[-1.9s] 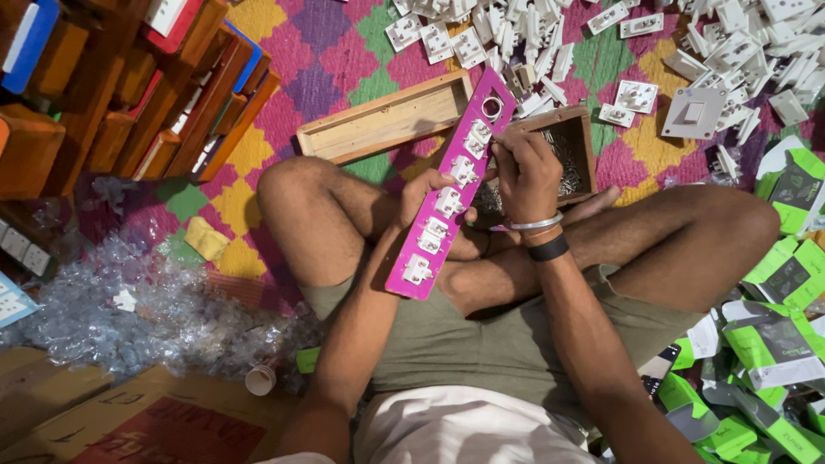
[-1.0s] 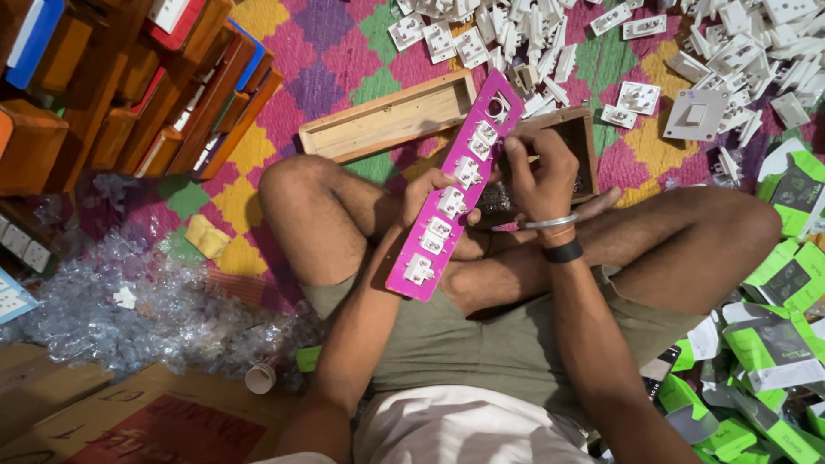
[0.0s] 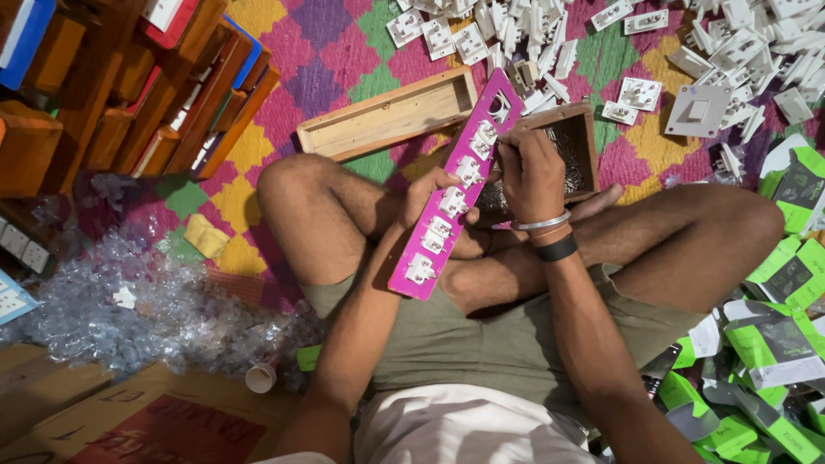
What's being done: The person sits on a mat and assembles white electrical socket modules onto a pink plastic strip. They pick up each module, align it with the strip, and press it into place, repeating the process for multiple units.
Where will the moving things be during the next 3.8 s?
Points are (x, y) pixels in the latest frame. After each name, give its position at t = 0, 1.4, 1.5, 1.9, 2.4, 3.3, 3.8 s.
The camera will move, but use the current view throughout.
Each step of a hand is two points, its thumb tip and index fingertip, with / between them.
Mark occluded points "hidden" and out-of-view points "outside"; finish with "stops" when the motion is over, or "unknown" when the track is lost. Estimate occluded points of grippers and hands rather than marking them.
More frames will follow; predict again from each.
pink strip with white socket modules: (456, 184) (454, 184) (455, 184) (454, 184) (452, 184) (447, 178) (440, 178)
left hand: (454, 175)/(483, 161) (452, 176)/(488, 160) (454, 177)/(488, 157) (450, 175)/(487, 159) (447, 175)/(480, 161) (432, 163)/(479, 145) (428, 160)/(468, 142)
right hand: (504, 143)/(507, 138) (511, 142)/(507, 146) (510, 141)/(505, 146) (508, 142)/(503, 148) (501, 143)/(510, 146) (522, 148)/(505, 130) (509, 159)/(499, 159)

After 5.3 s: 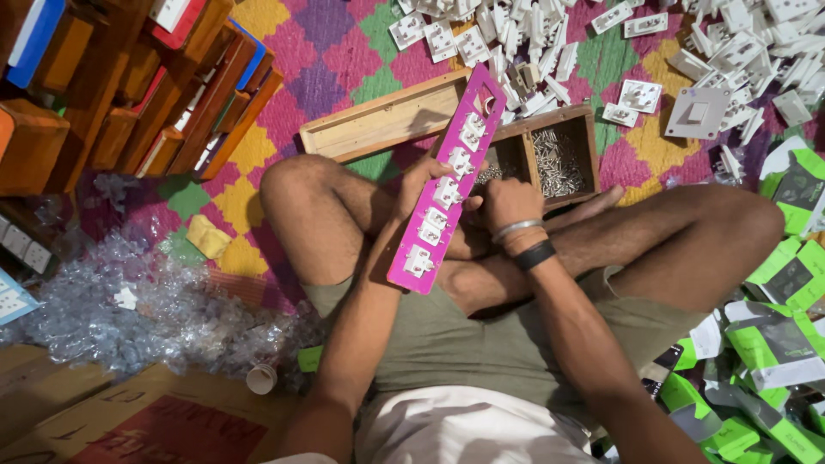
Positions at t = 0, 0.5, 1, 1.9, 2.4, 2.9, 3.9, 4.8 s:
left hand: (446, 166)/(466, 137) (446, 165)/(467, 132) (456, 170)/(480, 146) (459, 176)/(478, 140) (453, 173)/(474, 147) (452, 176)/(475, 158) stops
right hand: (486, 200)/(493, 198) (481, 208)/(498, 200) (500, 152)/(495, 159) (496, 155)/(494, 157) (498, 165)/(497, 159) (508, 157)/(502, 156) (499, 157)/(498, 159) (502, 173)/(491, 150)

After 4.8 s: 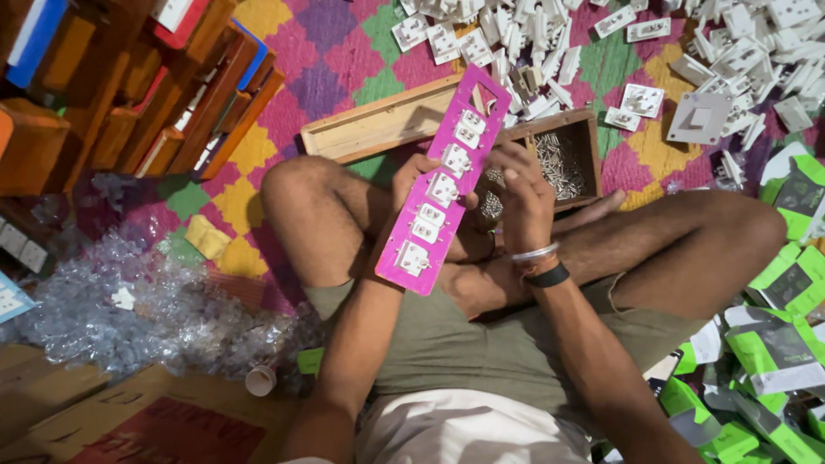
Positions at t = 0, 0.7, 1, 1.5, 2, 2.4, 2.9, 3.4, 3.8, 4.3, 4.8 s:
pink strip with white socket modules: (445, 179) (455, 176) (457, 174) (457, 175) (471, 196) (472, 199) stops
left hand: (435, 161)/(473, 152) (452, 167)/(468, 128) (455, 167)/(468, 125) (457, 171)/(471, 125) (473, 194)/(494, 134) (474, 198)/(499, 138) (474, 199)/(495, 137) (480, 205)/(503, 141) stops
right hand: (505, 172)/(495, 148) (492, 199)/(503, 197) (491, 196)/(498, 196) (492, 198)/(497, 193) (530, 142)/(526, 137) (520, 145)/(516, 140) (515, 143)/(518, 140) (529, 132)/(530, 141) (509, 154)/(520, 144) stops

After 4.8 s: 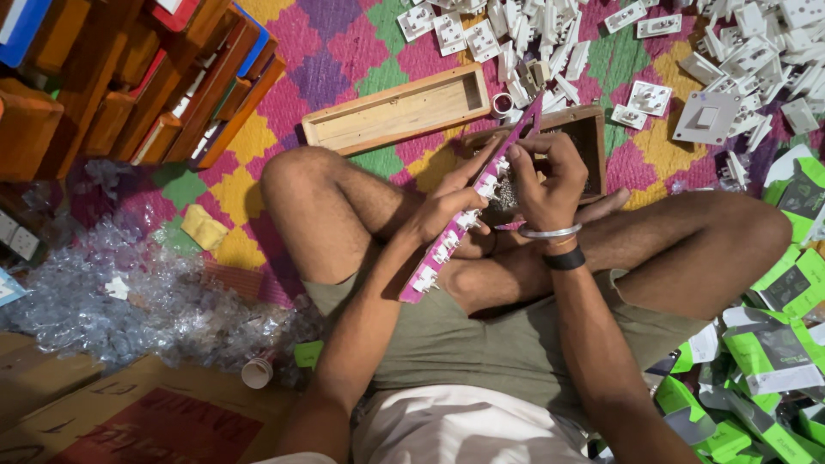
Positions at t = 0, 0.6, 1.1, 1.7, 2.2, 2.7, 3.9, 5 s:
pink strip with white socket modules: (473, 198) (473, 198) (473, 199) (474, 199) (474, 200) (477, 199) (458, 182) (471, 194)
left hand: (481, 201)/(500, 136) (480, 204)/(501, 138) (479, 205)/(503, 136) (479, 206)/(501, 138) (481, 204)/(501, 136) (484, 203)/(499, 134) (467, 183)/(477, 116) (477, 200)/(499, 131)
right hand: (516, 146)/(523, 144) (526, 152)/(528, 144) (523, 150)/(520, 144) (515, 154)/(523, 147) (516, 149)/(523, 146) (521, 143)/(525, 143) (485, 191)/(484, 178) (527, 152)/(529, 146)

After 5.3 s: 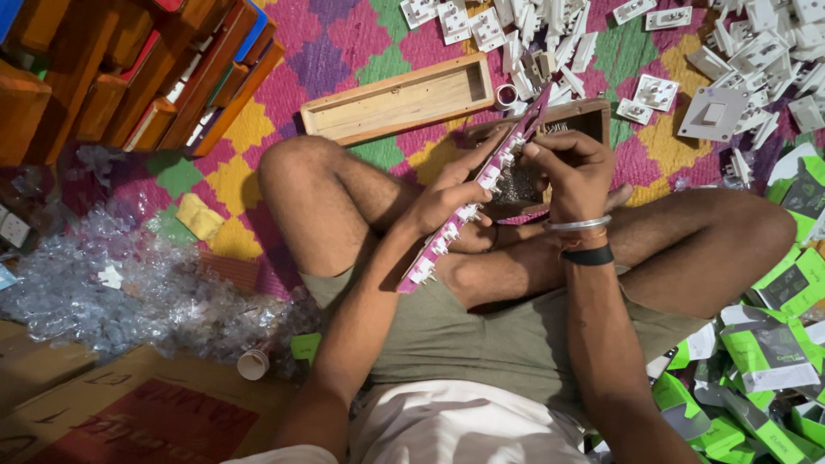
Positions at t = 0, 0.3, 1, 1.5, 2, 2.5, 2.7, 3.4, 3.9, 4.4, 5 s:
left hand: (484, 196)/(507, 128) (482, 197)/(508, 130) (483, 197)/(507, 128) (481, 195)/(503, 128) (485, 198)/(499, 124) (475, 183)/(493, 114) (473, 188)/(491, 118) (481, 202)/(512, 135) (483, 205)/(512, 135) (477, 207)/(501, 137) (468, 181)/(488, 123)
right hand: (532, 147)/(539, 141) (531, 150)/(537, 141) (534, 144)/(533, 133) (512, 157)/(522, 148) (519, 160)/(514, 167) (490, 191)/(496, 186) (514, 165)/(517, 160) (533, 144)/(534, 138) (529, 142)/(538, 144) (541, 144)/(534, 150) (508, 183)/(511, 175)

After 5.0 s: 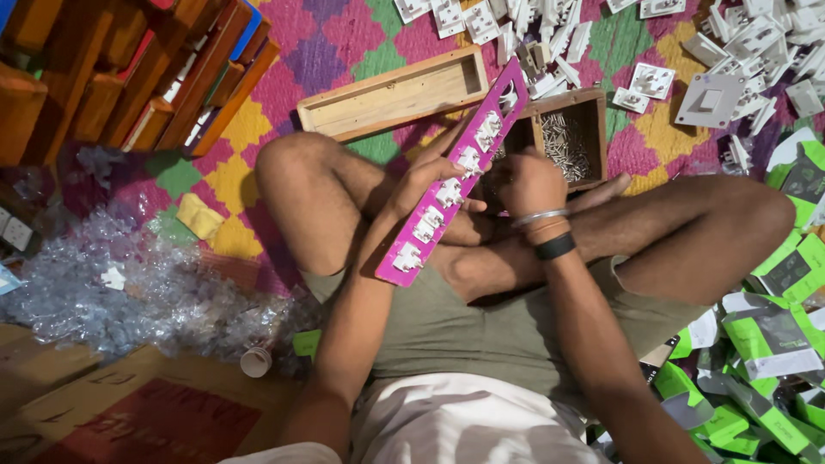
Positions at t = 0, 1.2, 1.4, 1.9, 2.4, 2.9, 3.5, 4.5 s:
pink strip with white socket modules: (455, 174) (467, 189) (467, 189) (474, 195) (477, 189) (466, 175) (469, 184) (470, 186)
left hand: (456, 172)/(476, 116) (472, 193)/(497, 131) (473, 193)/(495, 133) (477, 200)/(503, 137) (485, 185)/(501, 136) (472, 169)/(477, 137) (478, 178)/(486, 141) (478, 180)/(485, 144)
right hand: (499, 177)/(502, 169) (518, 137)/(522, 132) (514, 143)/(523, 142) (533, 125)/(537, 135) (549, 120)/(553, 130) (499, 184)/(502, 177) (509, 152)/(509, 139) (500, 152)/(510, 146)

